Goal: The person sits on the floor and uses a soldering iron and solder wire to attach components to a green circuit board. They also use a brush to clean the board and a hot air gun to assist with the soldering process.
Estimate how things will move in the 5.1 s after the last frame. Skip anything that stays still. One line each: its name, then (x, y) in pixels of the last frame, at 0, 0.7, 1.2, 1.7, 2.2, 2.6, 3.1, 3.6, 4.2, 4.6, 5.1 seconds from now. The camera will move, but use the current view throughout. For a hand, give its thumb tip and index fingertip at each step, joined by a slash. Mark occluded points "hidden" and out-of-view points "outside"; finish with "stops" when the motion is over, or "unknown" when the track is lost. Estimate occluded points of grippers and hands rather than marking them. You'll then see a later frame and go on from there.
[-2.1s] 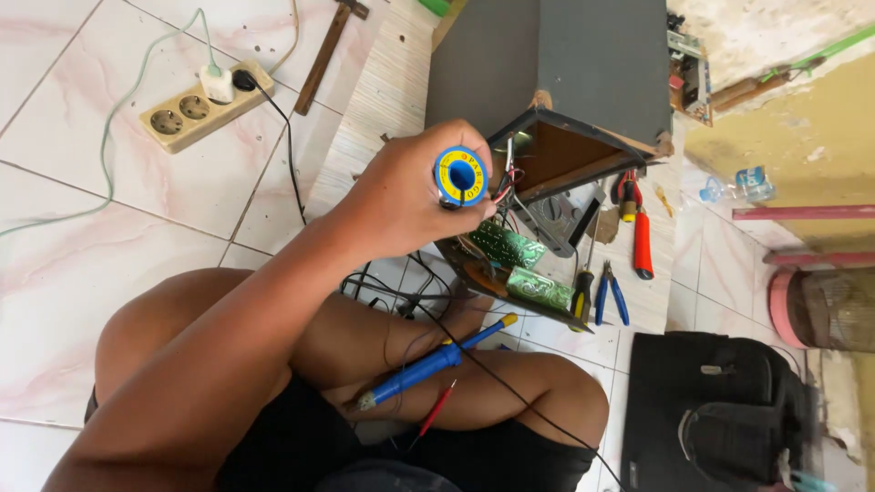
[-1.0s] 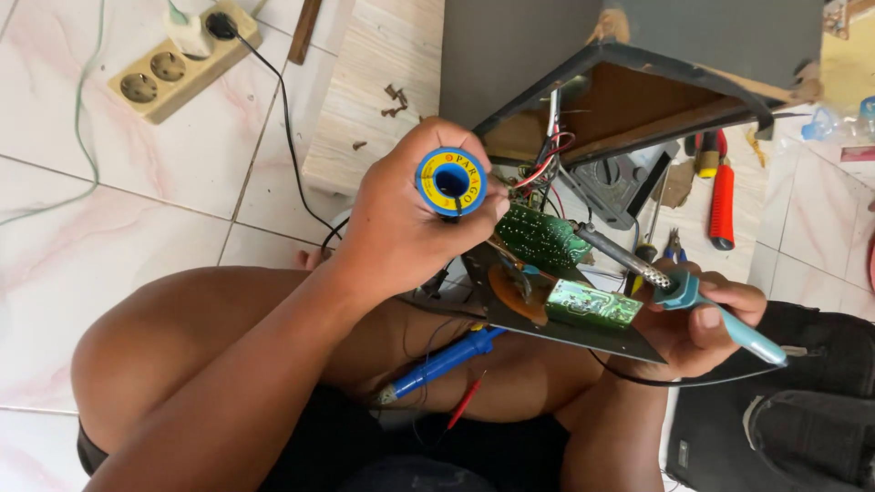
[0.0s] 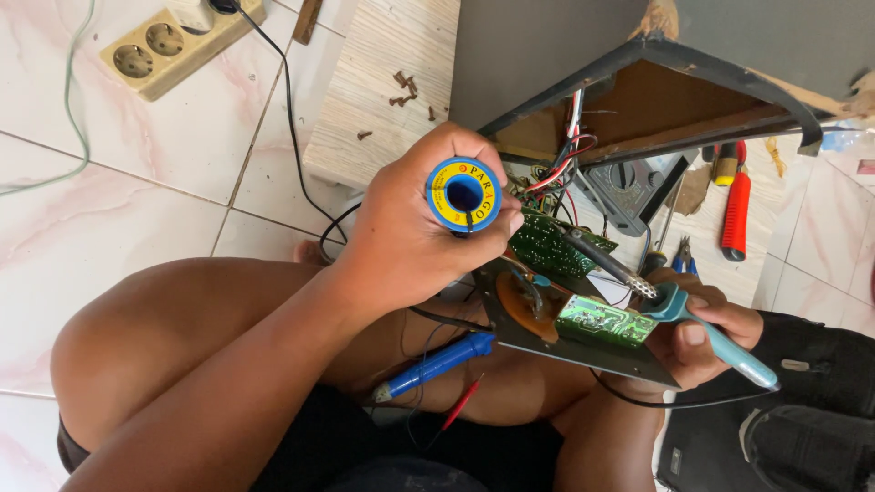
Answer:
teal soldering iron: (667, 302) (688, 304) (865, 385) outside (723, 295) (683, 293) (677, 295) (675, 293) (674, 295) (698, 300) (681, 299)
left hand: (508, 224)/(497, 182) (510, 221)/(494, 182) (512, 233)/(493, 190) (506, 242)/(498, 196) (513, 230)/(497, 192) stops
right hand: (692, 330)/(700, 314) (713, 338)/(725, 317) outside (846, 412)/(859, 407) (769, 320)/(768, 303) (718, 311)/(721, 299) (714, 315)/(718, 303) (715, 314)/(719, 302) (715, 316)/(719, 304) (734, 319)/(744, 309) (718, 313)/(722, 305)

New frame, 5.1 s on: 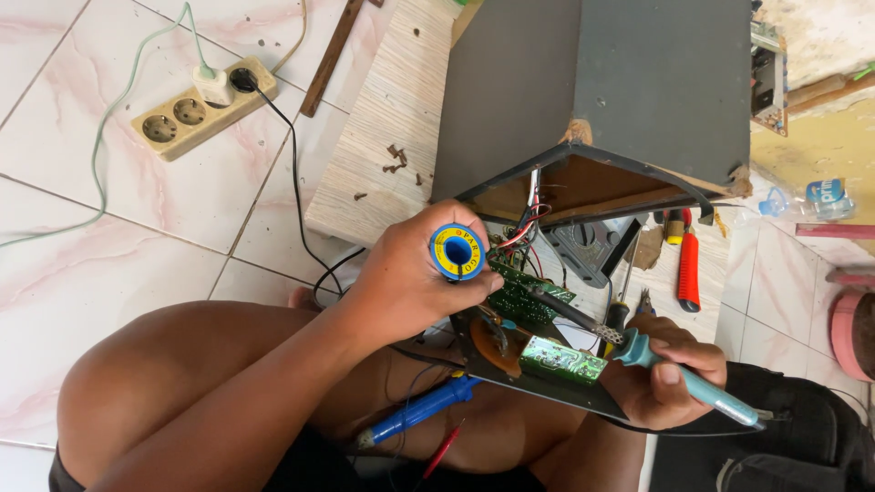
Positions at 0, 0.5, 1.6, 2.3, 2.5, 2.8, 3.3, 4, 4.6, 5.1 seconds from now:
right hand: (665, 360)/(667, 353) (661, 365)/(665, 355) (655, 365)/(667, 357) (658, 364)/(661, 354) (658, 362)/(660, 351) (658, 353)/(660, 344) (669, 356)/(670, 345) (654, 350)/(656, 339) stops

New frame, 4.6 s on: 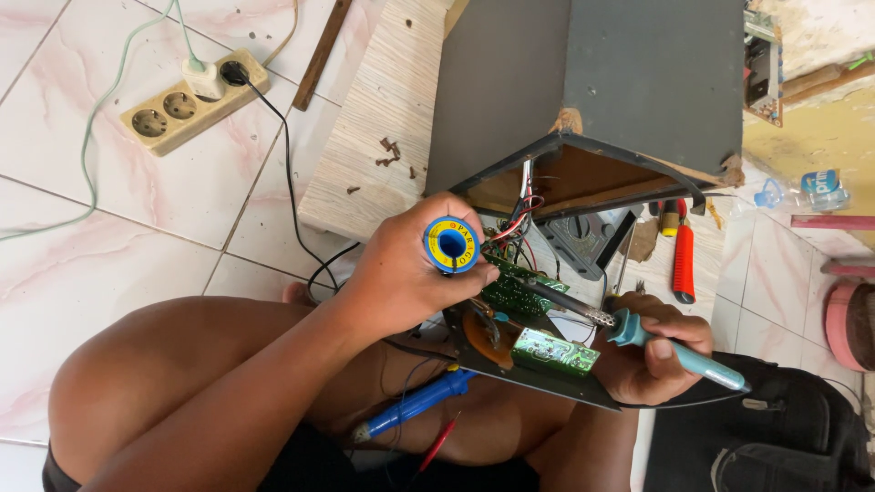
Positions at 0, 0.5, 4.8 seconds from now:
blue and yellow solder wire spool: (450, 245) (453, 245) (774, 85)
teal soldering iron: (626, 328) (624, 326) outside
right hand: (654, 341)/(656, 330) (652, 339)/(654, 330) outside

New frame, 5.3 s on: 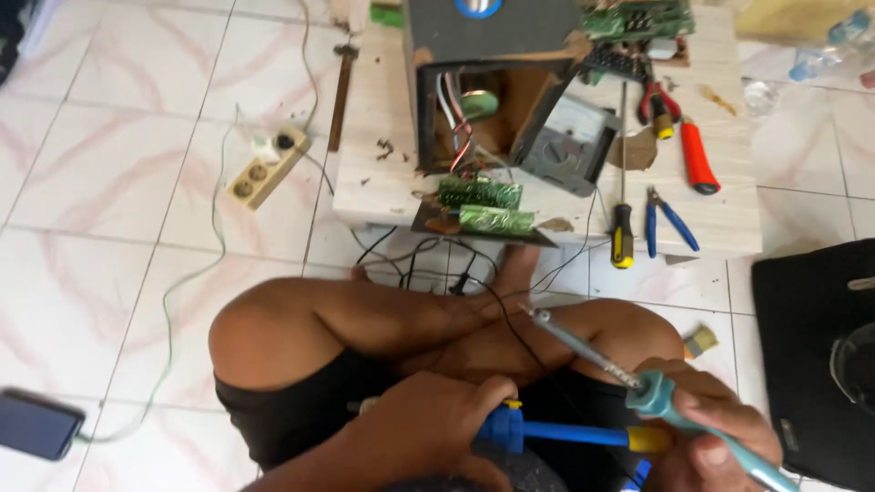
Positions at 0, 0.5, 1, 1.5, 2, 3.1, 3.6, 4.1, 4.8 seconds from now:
teal soldering iron: (654, 396) (657, 291) (660, 190) (565, 216) (555, 225) stops
blue and yellow desoldering pump: (503, 426) (516, 422) (296, 108) (336, 107) (349, 134) (355, 146) (363, 149) (382, 150) (398, 152)
left hand: outside/(499, 419) (501, 419)/(495, 406) (258, 172)/(335, 72) (321, 120)/(353, 84) (343, 167)/(354, 108) (349, 182)/(356, 120) (354, 194)/(366, 120) (370, 198)/(386, 120) (382, 199)/(402, 122)

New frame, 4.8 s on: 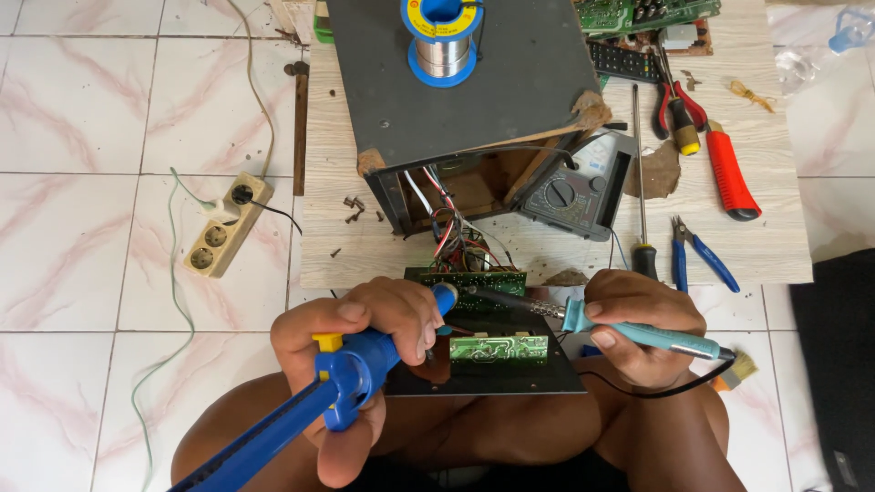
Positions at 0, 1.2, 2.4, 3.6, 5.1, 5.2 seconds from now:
teal soldering iron: (577, 316) (744, 303) outside (622, 277) (576, 298) (576, 297)
blue and yellow desoldering pump: (350, 379) (194, 479) outside (165, 193) (338, 318) (340, 318)
left hand: (330, 484)/(353, 319) outside/(194, 414) outside/(503, 486) (89, 242)/(198, 150) (342, 420)/(345, 269) (343, 424)/(346, 270)
right hand: (592, 334)/(596, 317) (785, 326)/(786, 306) outside (661, 290)/(650, 276) (597, 313)/(594, 296) (597, 312)/(593, 295)

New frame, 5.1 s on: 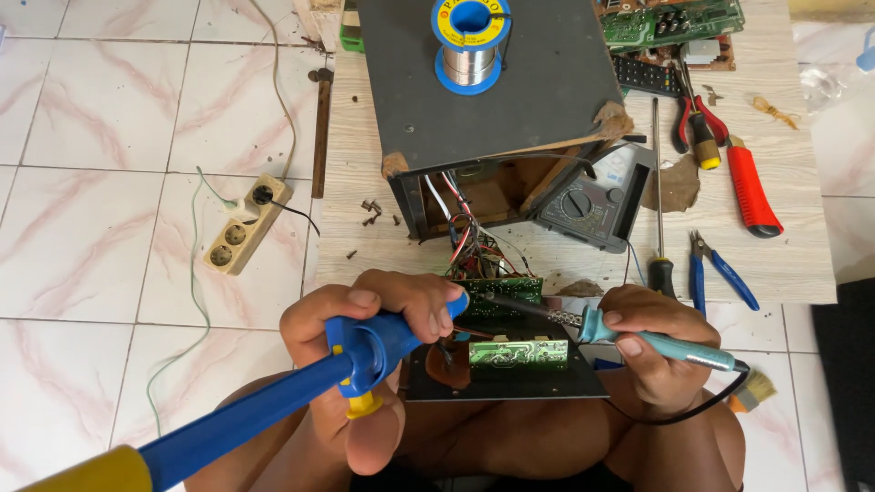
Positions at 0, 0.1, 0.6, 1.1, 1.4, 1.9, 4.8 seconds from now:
teal soldering iron: (593, 325) (594, 324) (592, 322) (588, 321) (590, 322) (737, 309) hidden
blue and yellow desoldering pump: (357, 355) (358, 355) (381, 363) (389, 372) (430, 402) (246, 464) hidden
left hand: (359, 466)/(364, 303) (360, 470)/(365, 304) (378, 474)/(384, 312) (388, 484)/(394, 319) (451, 474)/(441, 366) (326, 476)/(244, 408) unknown
right hand: (616, 342)/(612, 324) (616, 342)/(612, 323) (611, 339)/(611, 319) (609, 338)/(611, 320) (609, 337)/(611, 320) (784, 335)/(778, 322) unknown

